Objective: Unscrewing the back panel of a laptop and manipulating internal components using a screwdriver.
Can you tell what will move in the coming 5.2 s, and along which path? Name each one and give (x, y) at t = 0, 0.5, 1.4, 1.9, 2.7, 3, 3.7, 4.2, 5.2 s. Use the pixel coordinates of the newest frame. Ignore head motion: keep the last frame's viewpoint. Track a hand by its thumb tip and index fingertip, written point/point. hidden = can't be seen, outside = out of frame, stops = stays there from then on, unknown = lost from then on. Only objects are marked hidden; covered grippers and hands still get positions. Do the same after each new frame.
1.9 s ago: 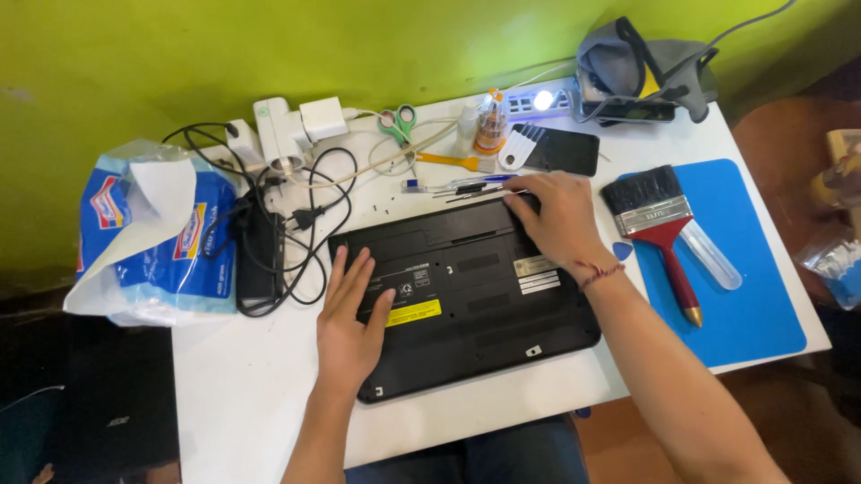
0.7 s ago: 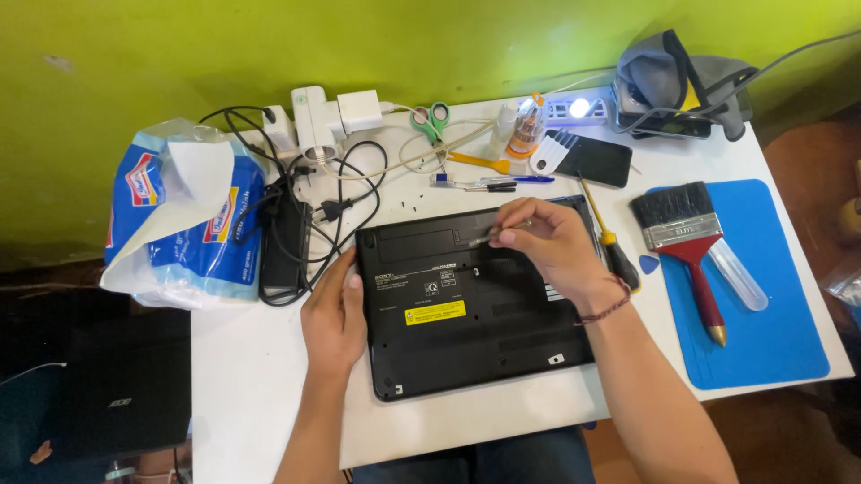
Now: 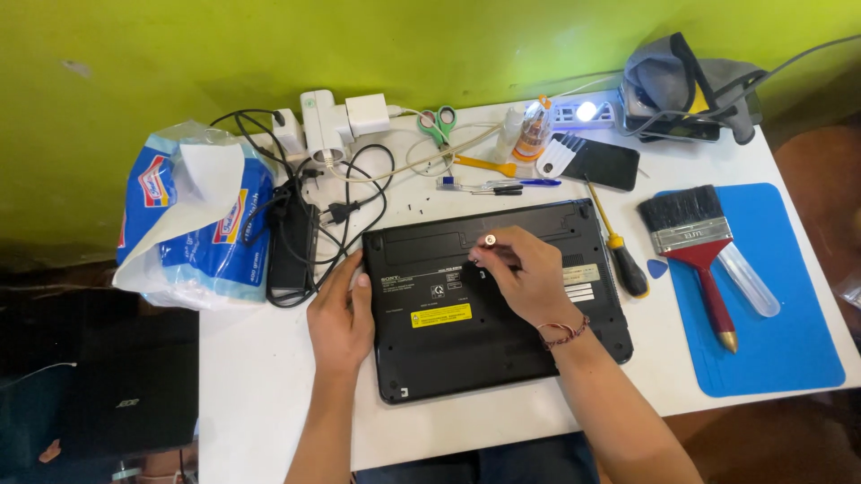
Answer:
small silver precision screwdriver: (486, 246) (484, 254) (484, 255) (482, 252) (481, 255) (467, 252) (464, 254) (515, 272) (497, 278)
tiny black screw: hidden hidden hidden hidden hidden hidden hidden (496, 285) (467, 298)
left hand: (360, 274)/(361, 253) (361, 275)/(361, 252) (361, 275)/(360, 253) (362, 275)/(359, 253) (363, 275)/(360, 253) (362, 275)/(359, 254) (362, 274)/(359, 254) (363, 275)/(359, 253) (472, 310)/(465, 285)
right hand: (477, 250)/(483, 242) (469, 255)/(482, 258) (470, 256)/(487, 249) (471, 255)/(481, 247) (470, 258)/(482, 249) (472, 252)/(466, 245) (474, 254)/(465, 244) (518, 273)/(528, 246) (507, 271)/(523, 249)

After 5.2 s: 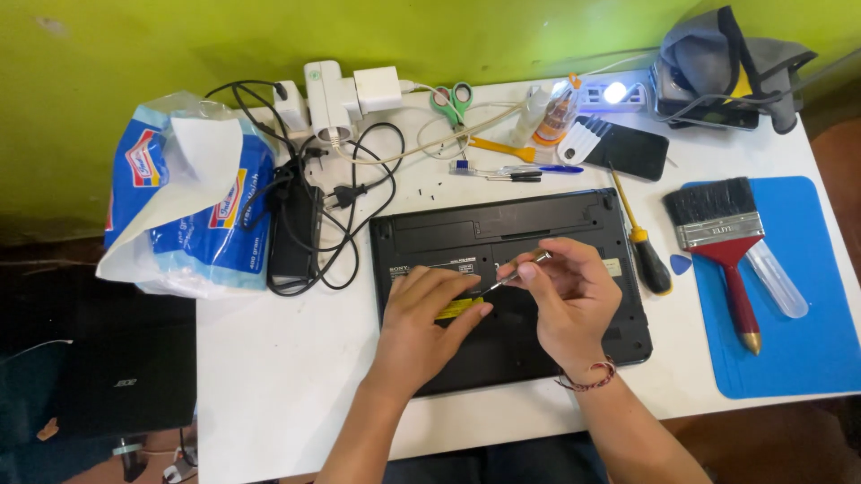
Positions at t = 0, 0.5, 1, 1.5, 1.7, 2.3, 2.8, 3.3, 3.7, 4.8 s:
small silver precision screwdriver: (515, 274) (537, 224) (550, 224) (574, 248) (651, 229) (663, 235) stops
left hand: (487, 307)/(480, 281) (455, 227)/(455, 225) (418, 183)/(420, 172) (395, 251)/(374, 219) (425, 247)/(404, 214) (611, 268)/(598, 211) stops
right hand: (525, 267)/(544, 243) (545, 218)/(565, 198) (558, 216)/(578, 198) (580, 241)/(598, 226) (661, 218)/(685, 211) (651, 226)/(672, 218) (648, 225)/(669, 220) (655, 225)/(676, 222) (655, 226)/(677, 224) (658, 228)/(674, 216)

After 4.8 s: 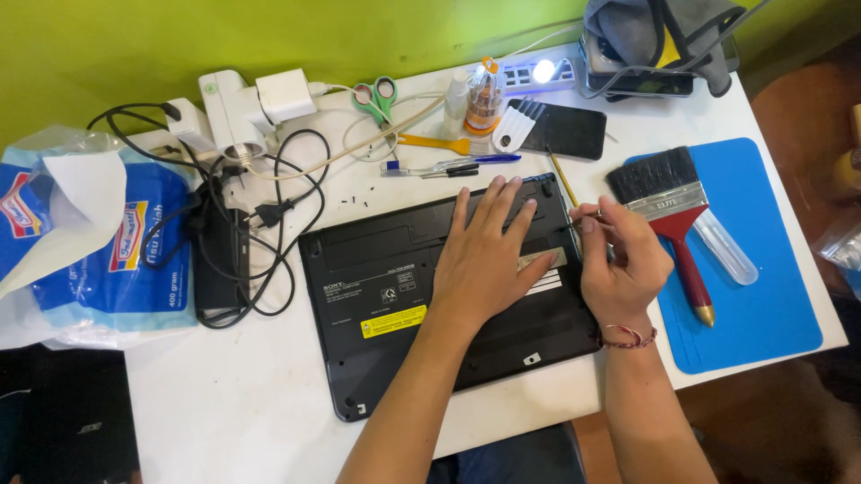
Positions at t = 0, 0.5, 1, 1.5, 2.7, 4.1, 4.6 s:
small silver precision screwdriver: (589, 219) (585, 220) (590, 222) (592, 223) (582, 222) (592, 229) (605, 227)
left hand: (555, 255)/(534, 202) (552, 256)/(533, 202) (554, 255)/(534, 202) (554, 255)/(535, 202) (555, 254)/(535, 202) (546, 251)/(545, 211) (526, 228)/(525, 223)
right hand: (589, 214)/(602, 200) (599, 213)/(596, 202) (593, 213)/(601, 204) (596, 217)/(610, 206) (585, 211)/(594, 212) (602, 225)/(622, 214) (626, 223)/(651, 213)

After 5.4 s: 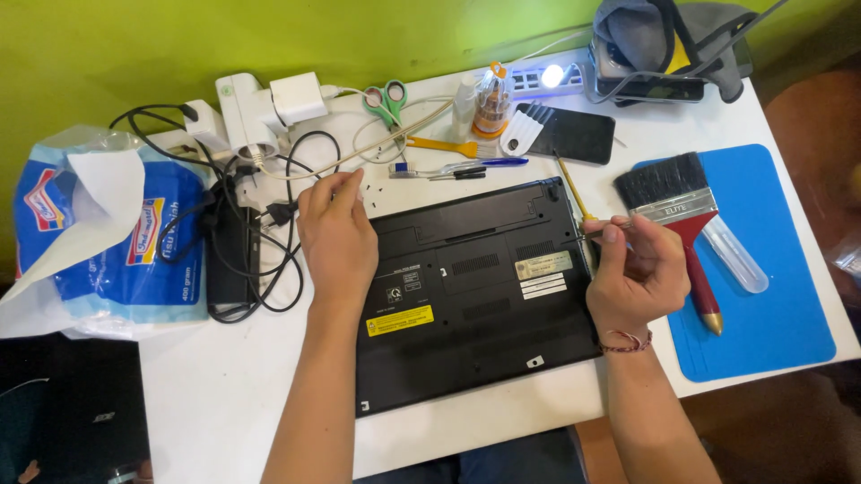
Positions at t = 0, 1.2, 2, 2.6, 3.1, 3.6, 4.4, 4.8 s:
small silver precision screwdriver: (599, 234) (622, 320) (624, 312) (620, 315) (615, 314) (613, 314) (616, 310) (618, 307)
left hand: (355, 199)/(361, 177) (597, 351)/(588, 263) (596, 370)/(580, 273) stops
right hand: (616, 225)/(638, 220) (618, 308)/(632, 314) (618, 310)/(645, 315) (618, 314)/(624, 312) (609, 311)/(616, 309) (614, 313)/(619, 310) (619, 307)/(622, 303) (619, 305)/(627, 301)

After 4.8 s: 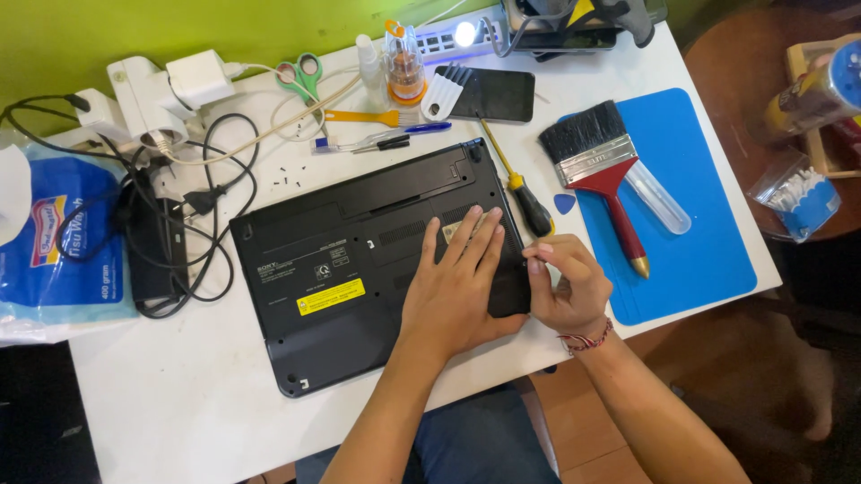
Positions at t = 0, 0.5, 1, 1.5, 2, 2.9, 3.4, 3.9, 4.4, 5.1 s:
right hand: (532, 254)/(537, 248) (542, 248)/(547, 240) (534, 251)/(539, 243) (529, 250)/(540, 246) (529, 254)/(541, 244) (547, 261)/(544, 247) (543, 252)/(545, 245) (531, 255)/(535, 250) (537, 253)/(546, 239) (545, 251)/(553, 240)

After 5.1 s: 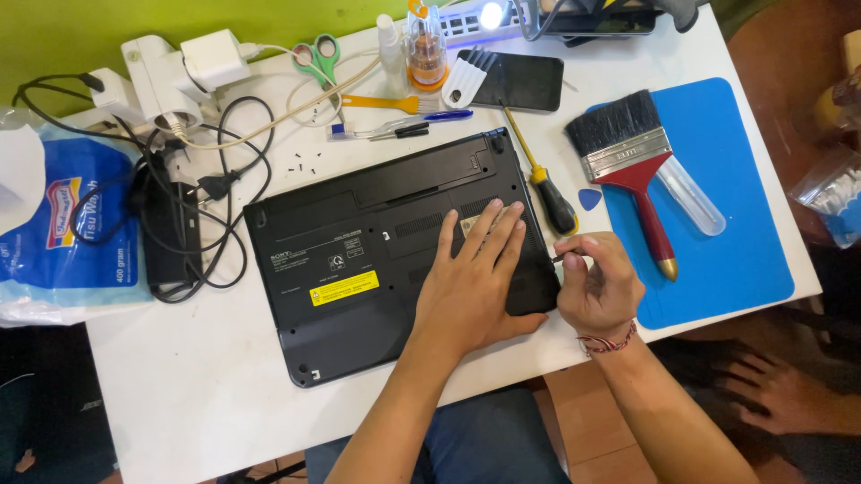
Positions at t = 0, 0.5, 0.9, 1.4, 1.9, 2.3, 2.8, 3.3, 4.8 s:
right hand: (571, 250)/(580, 238) (552, 249)/(564, 246) (561, 249)/(564, 239) (561, 245)/(571, 238) (561, 247)/(566, 239) (553, 254)/(563, 248) (559, 250)/(570, 240) (568, 251)/(577, 240) (563, 255)/(568, 249)

